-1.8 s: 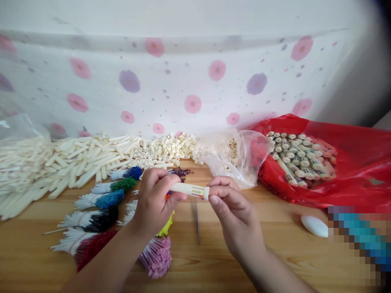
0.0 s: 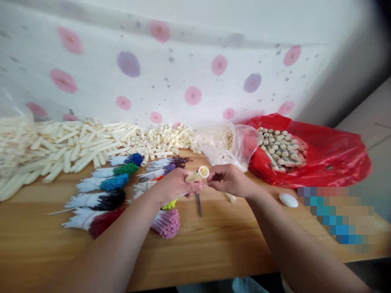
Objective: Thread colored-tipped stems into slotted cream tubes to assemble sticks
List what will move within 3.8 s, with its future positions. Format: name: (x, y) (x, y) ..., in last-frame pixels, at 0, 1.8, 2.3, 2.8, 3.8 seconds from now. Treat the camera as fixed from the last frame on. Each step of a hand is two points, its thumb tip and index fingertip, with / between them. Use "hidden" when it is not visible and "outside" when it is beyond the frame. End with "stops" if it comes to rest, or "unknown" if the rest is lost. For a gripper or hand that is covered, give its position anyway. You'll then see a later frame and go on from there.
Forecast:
slotted cream tube: (197, 175) (190, 179) (199, 171) (202, 171) (142, 143)
pink-tipped stem: (206, 182) (231, 179) (218, 172) (217, 172) hidden
left hand: (203, 183)/(197, 186) (199, 173)/(196, 179) (196, 170)/(198, 166) (198, 172)/(195, 163) (149, 149)/(145, 154)
right hand: (210, 185)/(210, 186) (239, 198)/(242, 191) (223, 178)/(219, 172) (222, 173)/(221, 172) (191, 163)/(188, 163)

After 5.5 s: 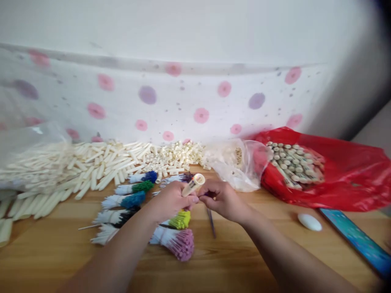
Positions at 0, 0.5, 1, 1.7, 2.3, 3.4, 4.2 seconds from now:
slotted cream tube: (193, 185) (196, 187) (198, 199) (203, 205) (203, 228) (207, 226) (213, 204)
dark blue-tipped stem: (199, 196) (221, 200) (267, 212) (254, 207) (252, 222) (243, 232) (231, 202)
left hand: (200, 199)/(195, 209) (217, 200)/(214, 209) (206, 191)/(204, 196) (211, 197)/(207, 204) (211, 226)/(199, 226) (209, 228)/(196, 230) (210, 208)/(204, 210)
right hand: (202, 198)/(199, 200) (224, 201)/(221, 198) (280, 226)/(278, 215) (268, 212)/(258, 214) (268, 231)/(261, 238) (254, 242)/(252, 246) (241, 203)/(234, 202)

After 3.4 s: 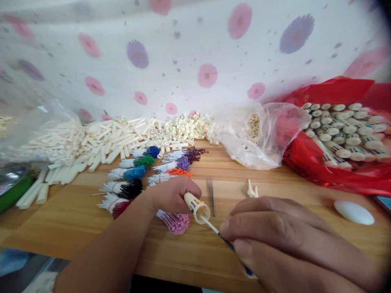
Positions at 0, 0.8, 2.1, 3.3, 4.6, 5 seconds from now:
slotted cream tube: (196, 207) (205, 184) (200, 165) (132, 152) (183, 166) (189, 189)
dark blue-tipped stem: (222, 238) (222, 186) (209, 163) hidden hidden hidden
green-tipped stem: hidden hidden hidden hidden (211, 179) (272, 231)
left hand: (199, 210)/(183, 210) (199, 189)/(196, 190) (197, 173)/(189, 173) (130, 160)/(133, 160) (205, 176)/(202, 182) (202, 190)/(181, 190)
right hand: (238, 262)/(234, 264) (237, 187)/(227, 186) (228, 157)/(224, 155) (140, 161)/(144, 157) (223, 171)/(222, 173) unknown

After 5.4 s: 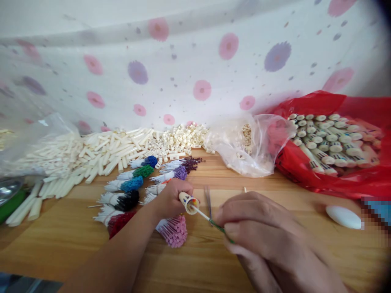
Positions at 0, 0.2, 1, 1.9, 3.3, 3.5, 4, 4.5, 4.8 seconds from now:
slotted cream tube: (188, 202) (188, 202) (189, 206) (194, 192) (190, 177) (191, 178) (192, 180) (104, 171) (111, 176)
green-tipped stem: (211, 221) (207, 221) (209, 224) (206, 194) (192, 175) (196, 176) (199, 179) hidden hidden
left hand: (200, 202)/(181, 203) (199, 203)/(181, 204) (200, 205)/(181, 204) (193, 201)/(183, 197) (190, 183)/(179, 186) (192, 184)/(180, 186) (195, 185)/(182, 186) (110, 173)/(111, 176) (114, 177)/(117, 176)
right hand: (225, 239)/(216, 241) (227, 235)/(216, 239) (225, 244)/(214, 254) (215, 196)/(206, 193) (206, 184)/(200, 177) (206, 183)/(203, 181) (207, 180)/(208, 183) (147, 190)/(145, 194) (132, 186)/(135, 181)

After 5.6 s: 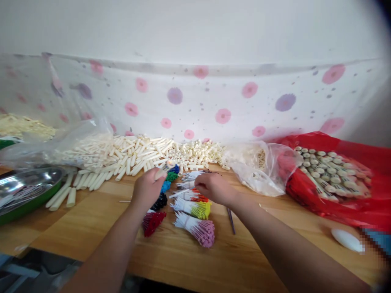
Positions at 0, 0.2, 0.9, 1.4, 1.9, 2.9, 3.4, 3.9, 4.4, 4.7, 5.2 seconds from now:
slotted cream tube: (162, 171) (216, 191) (216, 183) (207, 198) (213, 203) (216, 201) stops
light blue-tipped stem: (191, 182) (200, 183) (241, 189) (247, 195) (258, 204) (236, 203) (238, 202) (235, 202) (231, 199) (232, 197) (234, 196)
left hand: (166, 177)/(165, 178) (211, 193)/(206, 197) (229, 192)/(227, 196) (219, 198)/(205, 198) (219, 202)/(209, 203) (211, 199)/(206, 201) (211, 198)/(206, 200) (210, 198)/(205, 200) (208, 196)/(205, 199) (211, 197)/(207, 201) (212, 197)/(208, 201)
right hand: (199, 187)/(197, 191) (223, 192)/(221, 195) (251, 185)/(249, 185) unknown

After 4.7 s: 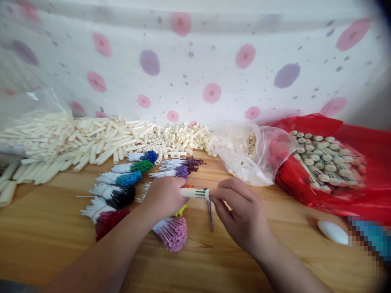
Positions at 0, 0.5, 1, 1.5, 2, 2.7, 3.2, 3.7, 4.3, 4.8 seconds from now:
slotted cream tube: (195, 193) (194, 193) (195, 195) (195, 193) (194, 190) (177, 183) (183, 190) (184, 190) (183, 189) (185, 193)
light blue-tipped stem: (205, 196) (206, 196) (206, 198) (205, 196) (205, 192) (175, 184) (182, 194) (185, 195) (186, 193) (186, 197)
metal tweezers: (210, 215) (210, 215) (210, 215) (210, 215) (210, 215) (228, 210) (249, 205) (240, 208) (242, 205) (245, 213)
left hand: (185, 192)/(181, 197) (186, 192)/(181, 197) (186, 194)/(181, 198) (180, 190)/(177, 194) (180, 186)/(174, 191) (188, 179)/(175, 187) (192, 179)/(178, 189) (193, 179)/(180, 189) (189, 176)/(178, 187) (195, 187)/(181, 194)

